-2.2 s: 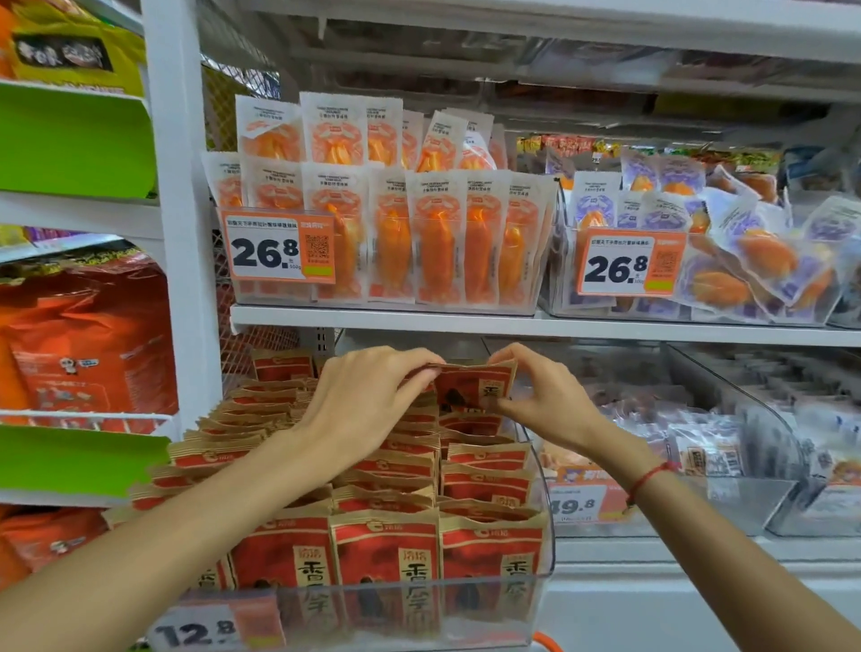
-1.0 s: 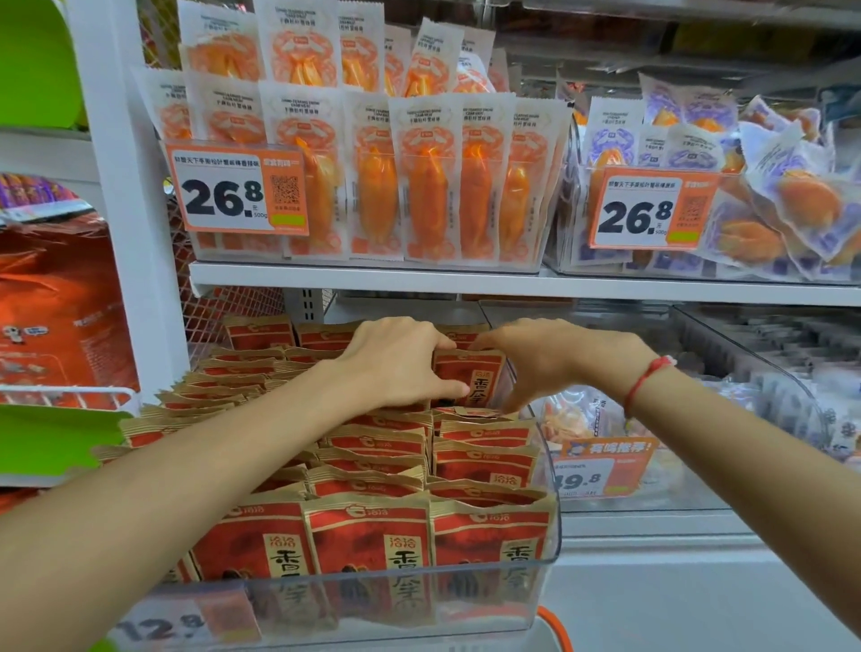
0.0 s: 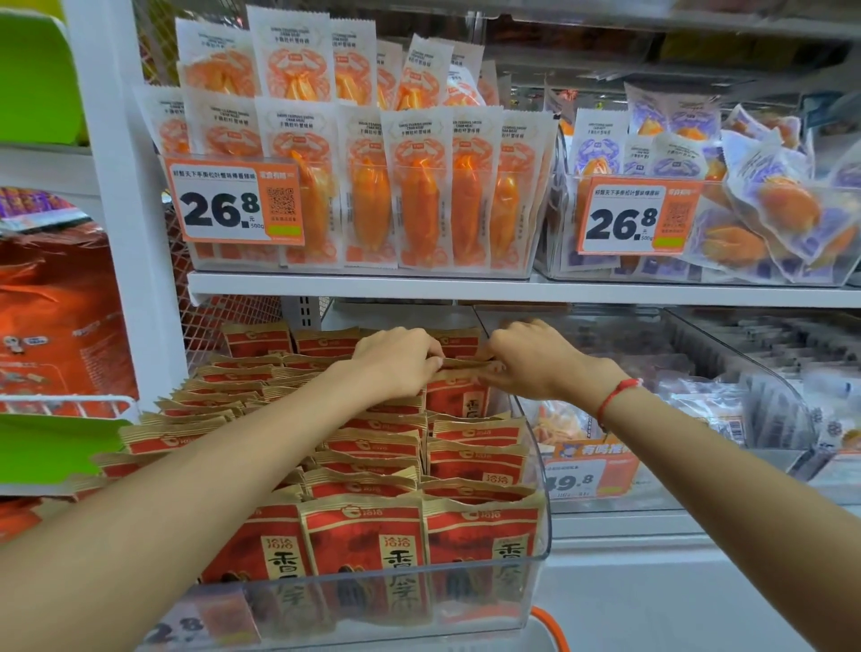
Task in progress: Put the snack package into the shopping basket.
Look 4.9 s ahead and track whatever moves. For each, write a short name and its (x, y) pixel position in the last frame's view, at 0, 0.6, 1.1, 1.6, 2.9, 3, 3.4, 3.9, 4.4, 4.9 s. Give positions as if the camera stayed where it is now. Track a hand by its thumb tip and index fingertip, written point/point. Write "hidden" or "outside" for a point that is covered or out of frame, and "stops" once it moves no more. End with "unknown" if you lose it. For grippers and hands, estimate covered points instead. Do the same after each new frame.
red and tan sunflower seed packet: (457, 393) (456, 381) (465, 383) (470, 376) hidden hidden hidden hidden hidden hidden
pair of red and tan sunflower seed packets: hidden hidden hidden hidden (487, 319) (491, 309) (434, 286) (279, 576) outside outside
left hand: (444, 349)/(447, 354) (432, 334)/(437, 329) (479, 368)/(451, 343) (471, 387)/(462, 340) (460, 370)/(431, 336) (453, 361)/(420, 313) (422, 347)/(415, 298) (270, 648)/(294, 575) outside outside/(277, 624)
right hand: (465, 369)/(474, 356) (467, 354)/(477, 350) (478, 337)/(472, 336) (468, 337)/(481, 340) (534, 301)/(516, 282) (547, 284)/(523, 263) (499, 225)/(497, 183) (257, 562)/(321, 438) (279, 603)/(283, 599) (349, 544)/(331, 587)

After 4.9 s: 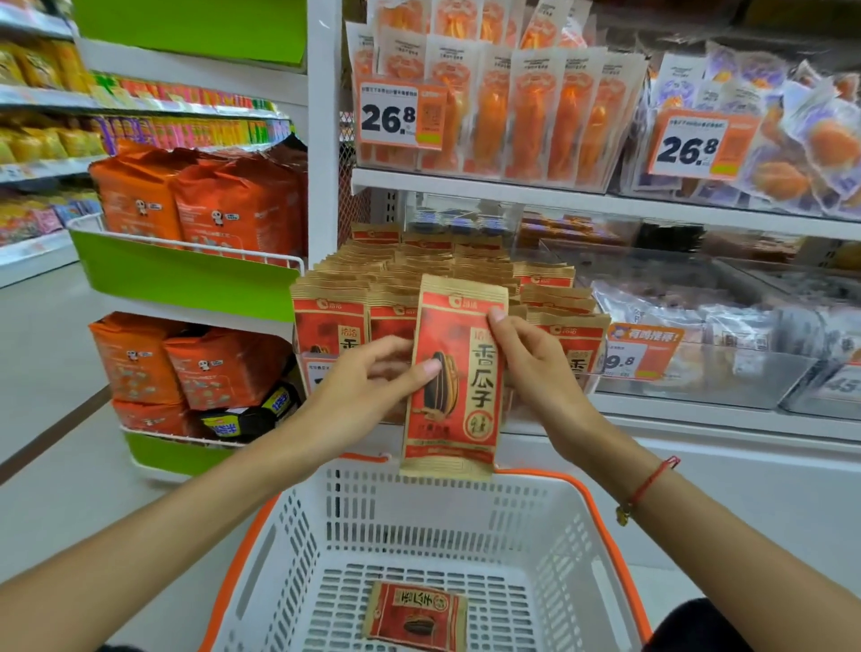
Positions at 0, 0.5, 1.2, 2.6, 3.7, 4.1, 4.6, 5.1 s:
pair of red and tan sunflower seed packets: (455, 378) (433, 343) (445, 341) (466, 367) (428, 328) (427, 331) (447, 344) (473, 323)
left hand: (438, 360)/(444, 349) (408, 329)/(418, 319) (432, 384)/(429, 318) (430, 360)/(441, 319) (392, 335)/(399, 296) (390, 333)/(399, 297) (436, 356)/(420, 331) (432, 327)/(429, 296)
right hand: (488, 312)/(469, 346) (465, 394)/(456, 331) (475, 397)/(467, 335) (466, 346)/(506, 320) (463, 365)/(470, 287) (473, 390)/(471, 289) (426, 401)/(477, 288) (530, 332)/(465, 333)

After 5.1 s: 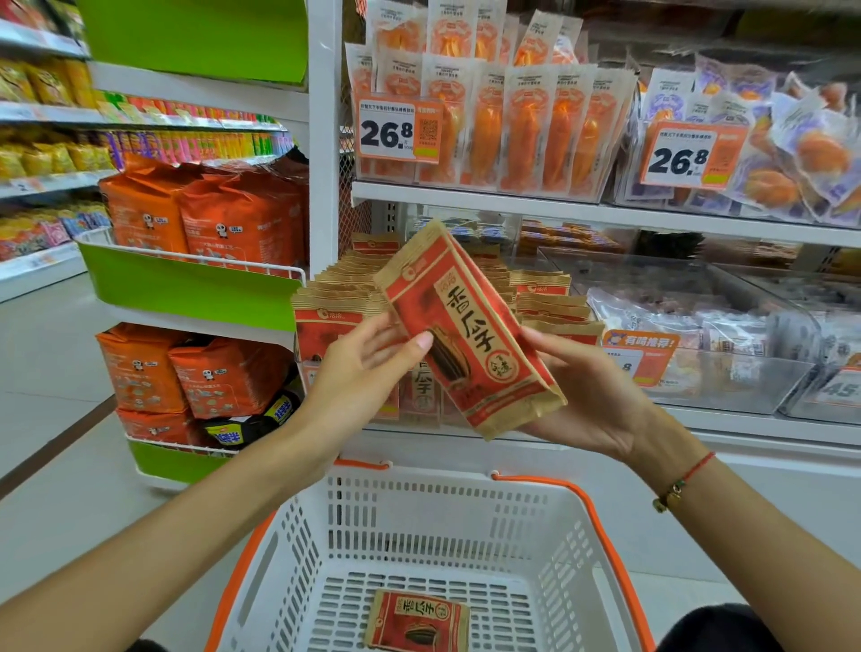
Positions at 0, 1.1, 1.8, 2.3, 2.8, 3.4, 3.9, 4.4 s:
pair of red and tan sunflower seed packets: (468, 332) (570, 218) (551, 247) (538, 250) (536, 268) hidden hidden hidden
left hand: (428, 336)/(426, 306) (543, 226)/(548, 209) (535, 234)/(536, 220) (519, 228)/(506, 228) (522, 257)/(524, 242) (534, 256)/(513, 249) (534, 266)/(520, 252) (548, 295)/(539, 277)
right hand: (521, 341)/(460, 342) (595, 239)/(600, 198) (558, 256)/(562, 239) (561, 243)/(562, 244) (567, 264)/(553, 248) (546, 258)/(539, 257) (547, 270)/(539, 250) (557, 296)/(542, 278)

